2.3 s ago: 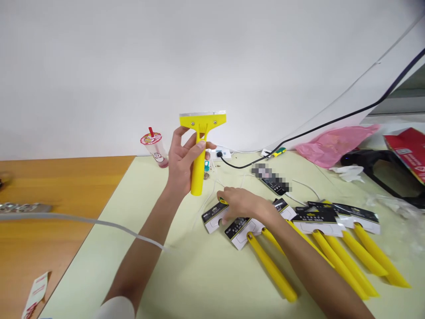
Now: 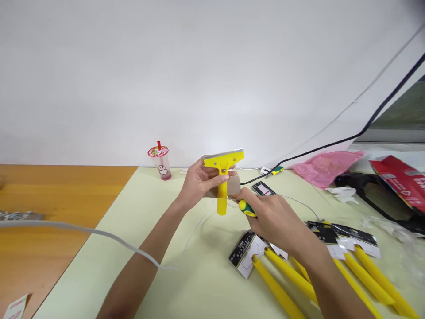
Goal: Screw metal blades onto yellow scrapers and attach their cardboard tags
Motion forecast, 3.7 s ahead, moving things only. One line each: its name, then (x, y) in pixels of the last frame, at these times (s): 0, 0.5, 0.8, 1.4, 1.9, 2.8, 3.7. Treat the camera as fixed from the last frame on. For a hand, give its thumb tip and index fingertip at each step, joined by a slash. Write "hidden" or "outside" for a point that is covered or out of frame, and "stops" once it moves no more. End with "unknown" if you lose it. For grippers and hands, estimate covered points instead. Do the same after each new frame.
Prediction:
yellow scraper with metal blade: (223, 177) (224, 189) (223, 178) (225, 201) (229, 197) (232, 187) (234, 175)
black and white cardboard tag: (226, 184) (230, 175) (226, 168) (228, 214) (225, 171) (229, 162) (237, 164)
green and yellow screwdriver: (247, 208) (248, 203) (260, 187) (256, 200) (247, 201) (249, 190) (254, 188)
left hand: (229, 175)/(223, 163) (230, 184)/(231, 175) (224, 175)/(225, 170) (212, 211)/(230, 191) (187, 146)/(224, 160) (206, 154)/(208, 144) (243, 185)/(237, 170)
right hand: (260, 212)/(239, 204) (254, 201)/(237, 195) (236, 187)/(246, 169) (245, 198)/(226, 188) (227, 206)/(222, 186) (231, 194)/(228, 172) (235, 185)/(241, 179)

